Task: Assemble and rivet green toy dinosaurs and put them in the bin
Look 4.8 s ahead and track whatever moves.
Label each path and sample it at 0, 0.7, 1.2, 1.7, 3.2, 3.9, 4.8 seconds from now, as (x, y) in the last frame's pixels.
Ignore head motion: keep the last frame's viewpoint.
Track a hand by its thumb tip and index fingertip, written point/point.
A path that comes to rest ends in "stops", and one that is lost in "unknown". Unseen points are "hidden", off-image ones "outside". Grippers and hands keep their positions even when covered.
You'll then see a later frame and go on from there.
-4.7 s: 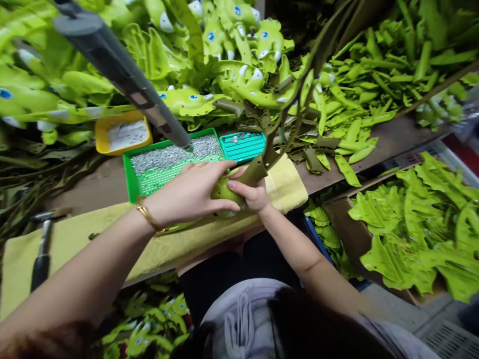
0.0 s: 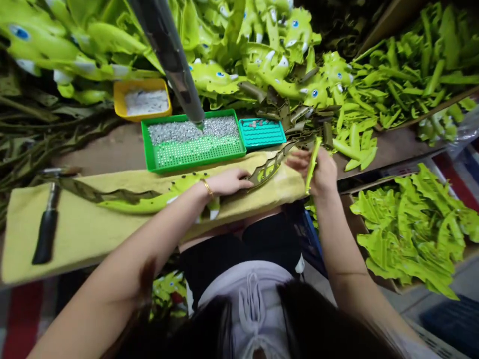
green toy dinosaur with olive wings: (196, 191) (197, 190) (192, 195) (205, 187) (160, 191) stops
curved green plastic cover piece: (312, 165) (258, 183) (261, 176) (271, 167) (235, 180) (229, 181) (234, 179)
gray electric screwdriver: (171, 55) (171, 55) (171, 55) (171, 55) hidden (181, 88) (213, 136)
left hand: (255, 186)/(252, 185) (258, 163)/(254, 179) (258, 187)/(252, 187) (261, 186)/(255, 178) (214, 195)/(220, 182) (219, 193)/(219, 180) (220, 193)/(221, 181)
right hand: (316, 146)/(309, 154) (257, 195)/(253, 177) (261, 180)/(263, 165) (263, 177)/(260, 175) unknown

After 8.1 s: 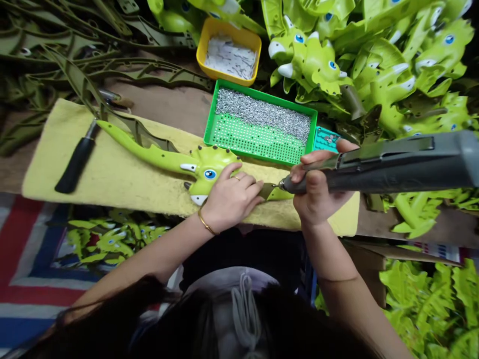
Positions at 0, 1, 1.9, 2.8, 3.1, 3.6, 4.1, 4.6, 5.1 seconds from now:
green toy dinosaur with olive wings: (213, 173) (215, 174) (217, 178) (227, 178) (227, 178) (226, 179) (229, 179) stops
curved green plastic cover piece: (281, 193) (279, 195) hidden (280, 201) (284, 203) (305, 200) (279, 204) hidden hidden
gray electric screwdriver: (382, 168) (340, 103) (314, 213) (329, 96) (386, 100) (322, 142) (362, 90) (315, 89) hidden
left hand: (263, 195)/(262, 186) (192, 190)/(183, 179) (204, 193)/(194, 189) (213, 193)/(206, 189) (214, 195)/(205, 190) (214, 194)/(205, 190) (215, 194)/(209, 192) (219, 194)/(214, 190) (228, 211)/(213, 189)
right hand: (308, 177)/(336, 147) (290, 106)/(303, 97) (233, 215)/(256, 186) (280, 98)/(290, 97) (308, 106)/(341, 76) (252, 154)/(279, 119) (260, 116)/(304, 68) (264, 98)/(286, 82) (216, 187)/(251, 136)

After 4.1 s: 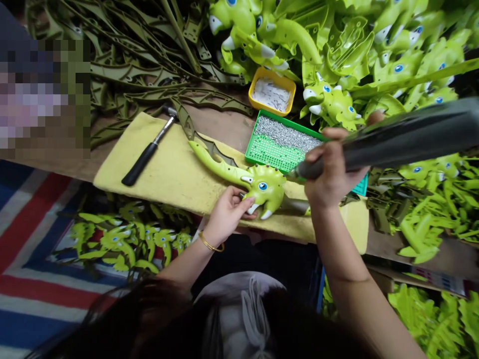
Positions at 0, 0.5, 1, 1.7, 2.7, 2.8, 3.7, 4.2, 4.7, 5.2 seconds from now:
green toy dinosaur with olive wings: (266, 187) (267, 186) (267, 186) (267, 189) (265, 192) (263, 192) (267, 191) (269, 191) (265, 193) (255, 195)
curved green plastic cover piece: (308, 211) hidden hidden hidden (326, 210) (324, 211) hidden hidden (330, 221) (325, 223)
gray electric screwdriver: (389, 142) (347, 130) (356, 190) (368, 182) (342, 156) (329, 159) (347, 120) (337, 125) (340, 138) (282, 139)
left hand: (258, 198)/(245, 196) (260, 198)/(248, 196) (263, 214)/(249, 195) (264, 214)/(251, 197) (261, 214)/(252, 199) (260, 214)/(252, 199) (258, 216)/(252, 199) (258, 215)/(254, 197) (217, 164)/(203, 163) (225, 165)/(219, 163)
right hand: (316, 146)/(350, 122) (308, 132)/(323, 122) (305, 187)/(332, 161) (293, 180)/(326, 152) (284, 166)/(312, 132) (272, 169)/(299, 136) (315, 114)/(318, 117) (300, 122)/(305, 124) (283, 141)/(303, 122) (228, 142)/(241, 140)

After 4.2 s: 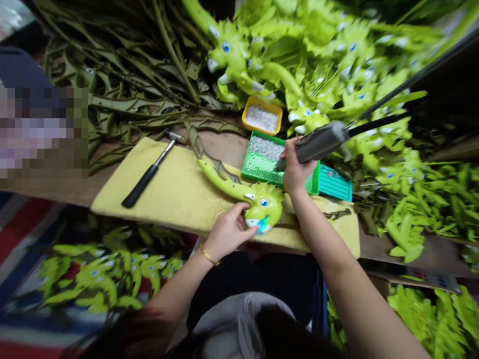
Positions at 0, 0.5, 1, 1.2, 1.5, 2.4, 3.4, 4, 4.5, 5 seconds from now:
green toy dinosaur with olive wings: (264, 203) (261, 206) (251, 208) (260, 203) (269, 211) (273, 212) (250, 219) (274, 214) (36, 283) (60, 272)
curved green plastic cover piece: hidden (321, 227) (317, 228) (319, 223) (335, 223) hidden (299, 228) (319, 230) (152, 150) (44, 107)
gray electric screwdriver: (316, 145) (318, 156) (275, 158) (253, 157) (327, 137) (313, 141) (247, 137) (367, 148) (310, 139) (310, 139)
left hand: (256, 228)/(251, 211) (215, 183)/(201, 182) (223, 182)/(217, 181) (222, 182)/(214, 181) (226, 189)/(217, 183) (228, 184)/(216, 182) (225, 185)/(216, 184) (250, 218)/(254, 198) (42, 307)/(33, 287) (44, 339)/(95, 305)
right hand: (286, 143)/(291, 144) (274, 162)/(288, 147) (229, 164)/(238, 161) (213, 169)/(227, 171) (292, 136)/(289, 136) (286, 140)/(287, 141) (183, 158)/(203, 144) (337, 147)/(344, 141) (292, 143)/(286, 134) (253, 119)/(260, 130)

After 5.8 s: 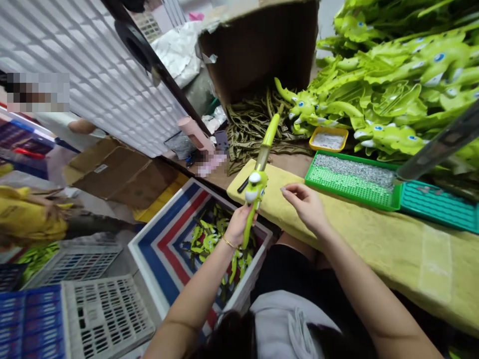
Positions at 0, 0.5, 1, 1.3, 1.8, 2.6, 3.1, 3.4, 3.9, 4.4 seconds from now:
green toy dinosaur with olive wings: (255, 187) (268, 182) (247, 200) (229, 210) (213, 227) (228, 242) (250, 225) (252, 222) (257, 224) (194, 226)
curved green plastic cover piece: (271, 131) (278, 123) (267, 136) (248, 151) (227, 169) (262, 199) (279, 184) (280, 179) (286, 181) (191, 173)
small hammer with black handle: (244, 185) (244, 185) (244, 185) (245, 181) (247, 176) (283, 199) (288, 201) (289, 207) (271, 217) (294, 202)
left hand: (255, 201)/(259, 212) (265, 197)/(271, 207) (245, 215)/(238, 224) (229, 226)/(218, 233) (209, 241)/(210, 250) (220, 256)/(207, 262) (245, 238)/(233, 246) (247, 235)/(236, 242) (251, 236)/(242, 240) (201, 239)/(193, 246)
right hand: (282, 190)/(283, 191) (278, 189)/(280, 192) (267, 154)/(275, 167) (245, 170)/(252, 179) (237, 188)/(245, 183) (293, 213)/(290, 197) (304, 232)/(297, 213) (304, 230)/(300, 214) (291, 234)/(284, 220) (315, 224)/(321, 203)

